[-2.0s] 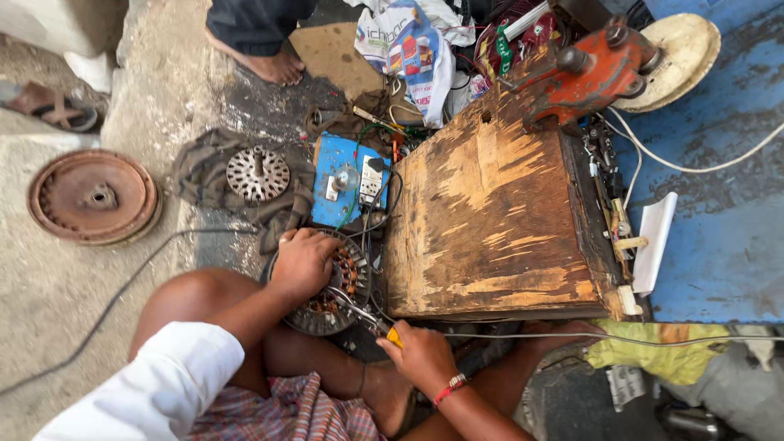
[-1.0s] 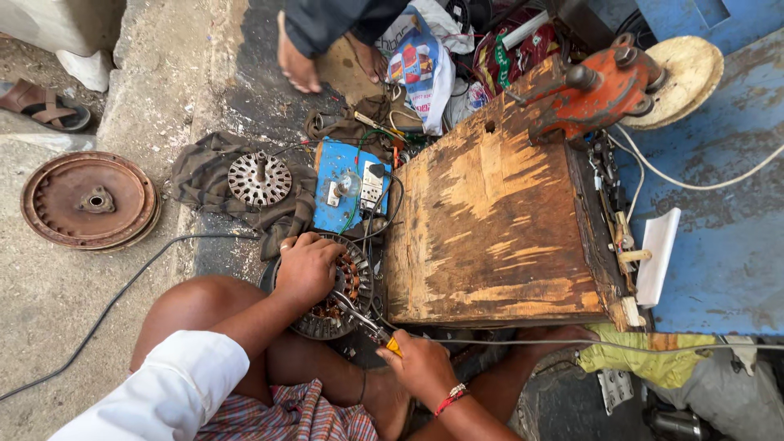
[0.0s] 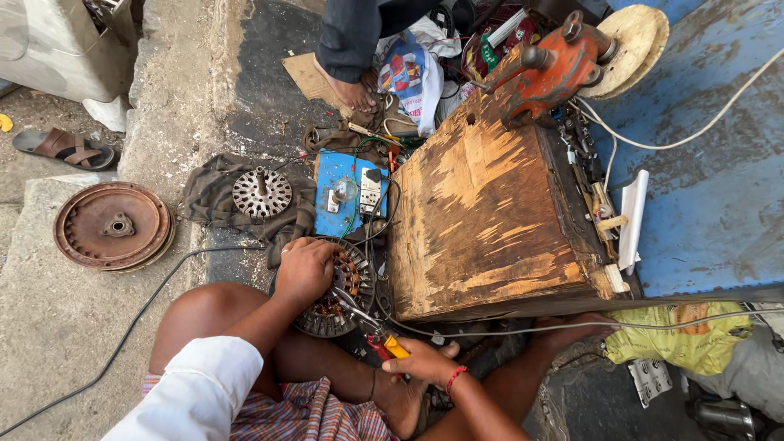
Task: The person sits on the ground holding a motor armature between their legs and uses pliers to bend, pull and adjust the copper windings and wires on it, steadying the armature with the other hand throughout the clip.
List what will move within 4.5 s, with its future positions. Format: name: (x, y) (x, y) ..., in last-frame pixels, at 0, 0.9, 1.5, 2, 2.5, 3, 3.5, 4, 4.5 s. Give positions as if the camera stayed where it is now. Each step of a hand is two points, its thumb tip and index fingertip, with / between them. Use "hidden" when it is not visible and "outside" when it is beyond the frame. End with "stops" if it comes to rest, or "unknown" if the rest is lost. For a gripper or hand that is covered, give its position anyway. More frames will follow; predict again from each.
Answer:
pliers with yellow and red handles: (376, 330) (368, 339) (364, 330) (366, 333) (364, 334) (369, 328) (373, 330) (381, 315) (378, 301)
right hand: (381, 365)/(374, 347) (383, 367)/(372, 331) (380, 354)/(371, 322) (383, 357)/(375, 326) (376, 362)/(373, 345) (377, 360)/(372, 336) (373, 351)/(392, 340) (407, 327)/(408, 320) (413, 298)/(413, 290)

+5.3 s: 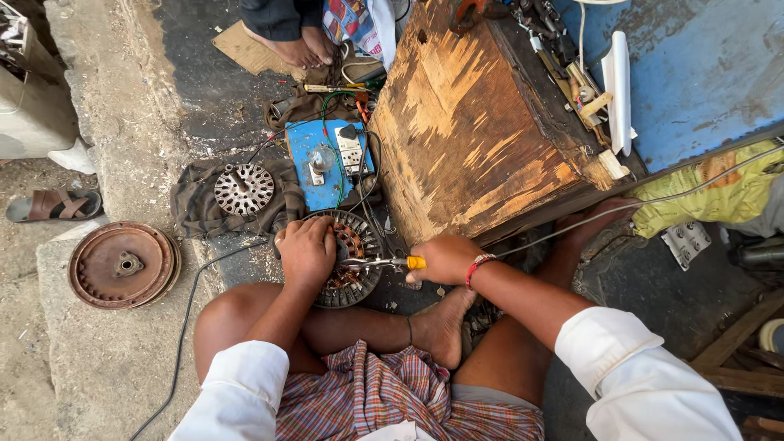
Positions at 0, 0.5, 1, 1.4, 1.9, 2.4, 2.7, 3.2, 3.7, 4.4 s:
pliers with yellow and red handles: (394, 262) (386, 293) (384, 289) (386, 271) (395, 267) (382, 294) (389, 287) (400, 266) stops
left hand: (335, 218)/(336, 205) (336, 220)/(341, 207) (338, 216)/(339, 203) (340, 215)/(344, 204) (338, 218)/(339, 204) (341, 218)/(343, 207) (343, 214)/(343, 203) (343, 214)/(344, 204) (343, 216)/(345, 206) (374, 282)/(344, 209)
right hand: (412, 290)/(424, 276) (390, 315)/(396, 318) (383, 314)/(393, 314) (412, 269)/(419, 266) (426, 267)/(426, 259) (385, 317)/(402, 324) (393, 312)/(404, 302) (427, 275)/(433, 269) (444, 262)/(445, 258) (427, 276)/(434, 265)

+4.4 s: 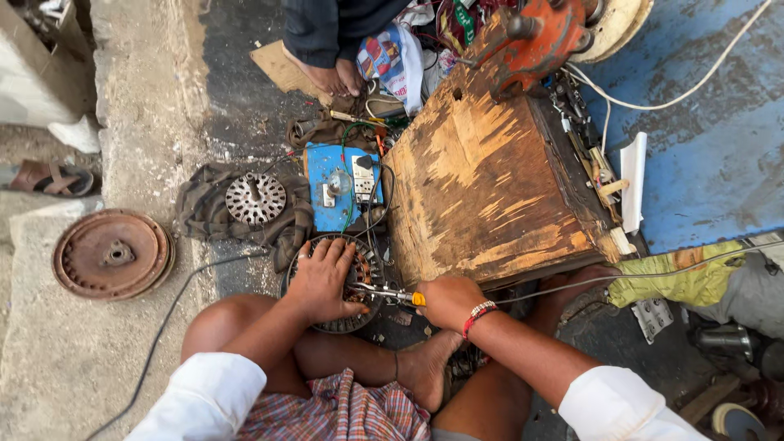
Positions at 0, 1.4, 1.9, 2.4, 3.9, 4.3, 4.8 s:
pliers with yellow and red handles: (398, 295) (425, 309) (416, 340) (395, 364) (396, 355) (390, 349) (397, 337)
round motor armature with copper windings: (334, 283) (362, 305) stops
left hand: (369, 312)/(352, 234) (385, 351)/(391, 265) (367, 340)/(389, 266) (365, 324)/(361, 255) (368, 272)/(375, 249) (366, 264)/(370, 243) (370, 254)/(370, 244)
right hand: (419, 313)/(427, 303) (445, 323)/(458, 313) (415, 366)/(415, 368) (399, 391)/(403, 384) (397, 378)/(410, 376) (388, 371)/(402, 370) (402, 366)/(421, 358)

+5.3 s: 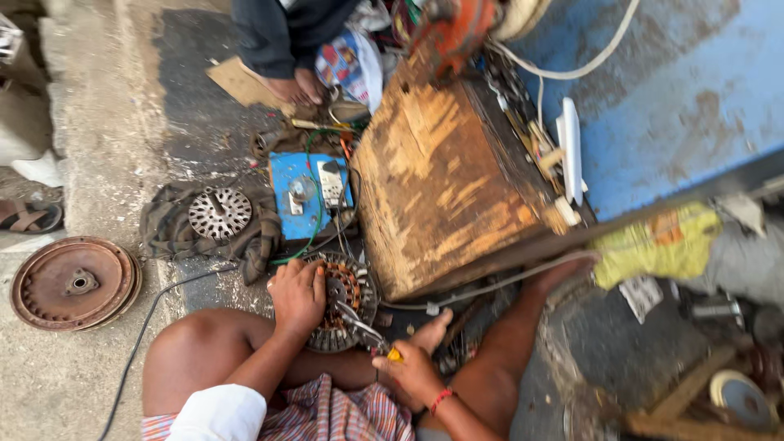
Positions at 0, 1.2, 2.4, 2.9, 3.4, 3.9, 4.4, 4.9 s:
pliers with yellow and red handles: (375, 341) (382, 328) (389, 312) (365, 325) (374, 311) (375, 311) (378, 318) (384, 320)
left hand: (327, 252)/(326, 240) (329, 254)/(329, 241) (325, 255)/(323, 242) (315, 244)/(314, 231) stops
right hand: (375, 357)/(397, 359) (389, 348)/(410, 340) (398, 329)/(413, 320) (365, 342)/(369, 345) (375, 332)/(394, 326) (383, 330)/(393, 309) (390, 342)/(373, 321) (403, 346)/(390, 321)

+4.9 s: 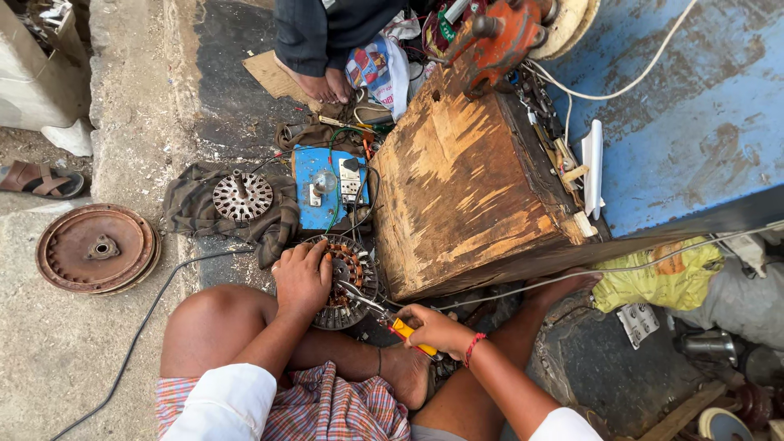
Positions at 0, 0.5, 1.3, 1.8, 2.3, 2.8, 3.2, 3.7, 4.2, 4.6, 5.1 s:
pliers with yellow and red handles: (387, 318) (390, 316) (390, 312) (391, 304) (399, 287) (395, 290) (394, 281) (390, 273) (388, 303) (381, 319) (380, 318)
left hand: (335, 241)/(331, 221) (338, 245)/(332, 221) (336, 243)/(334, 223) (338, 245)/(334, 223) (364, 256)/(328, 214) (362, 304)/(334, 231) (362, 300)/(334, 232) (367, 294)/(332, 223) (356, 231)/(332, 231) (368, 230)/(327, 214) (369, 230)/(337, 225)
right hand: (404, 346)/(392, 320) (404, 331)/(405, 310) (393, 331)/(396, 323) (406, 330)/(412, 308) (424, 309)/(425, 292) (422, 310)/(424, 292) (433, 284)/(426, 279) (429, 283)/(423, 277) (419, 316)/(414, 304) (400, 333)/(395, 313) (382, 320)/(390, 308)

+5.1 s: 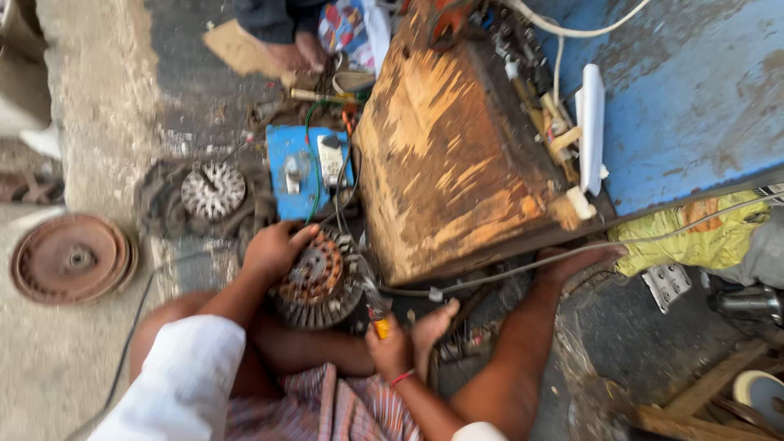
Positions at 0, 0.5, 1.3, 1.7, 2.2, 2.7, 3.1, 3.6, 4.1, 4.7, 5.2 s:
pliers with yellow and red handles: (376, 305) (399, 288) (389, 324) (376, 337) (366, 343) (368, 341) (369, 341) (370, 339) (374, 332) (363, 334) (359, 335)
left hand: (346, 219)/(316, 213) (342, 224)/(313, 211) (316, 306)/(320, 275) (321, 316)/(313, 271) (326, 310)/(316, 266) (323, 305)/(312, 256) (328, 246)/(315, 211) (339, 244)/(334, 222) (336, 239)/(333, 221) stops
right hand: (379, 308)/(386, 294) (390, 313)/(389, 315) (396, 358)/(399, 346) (389, 368)/(389, 355) (380, 375)/(379, 363) (382, 375)/(385, 362) (380, 374)/(387, 360) (377, 364)/(385, 351) (376, 360)/(384, 346) (360, 356)/(368, 349) (355, 360)/(359, 350)

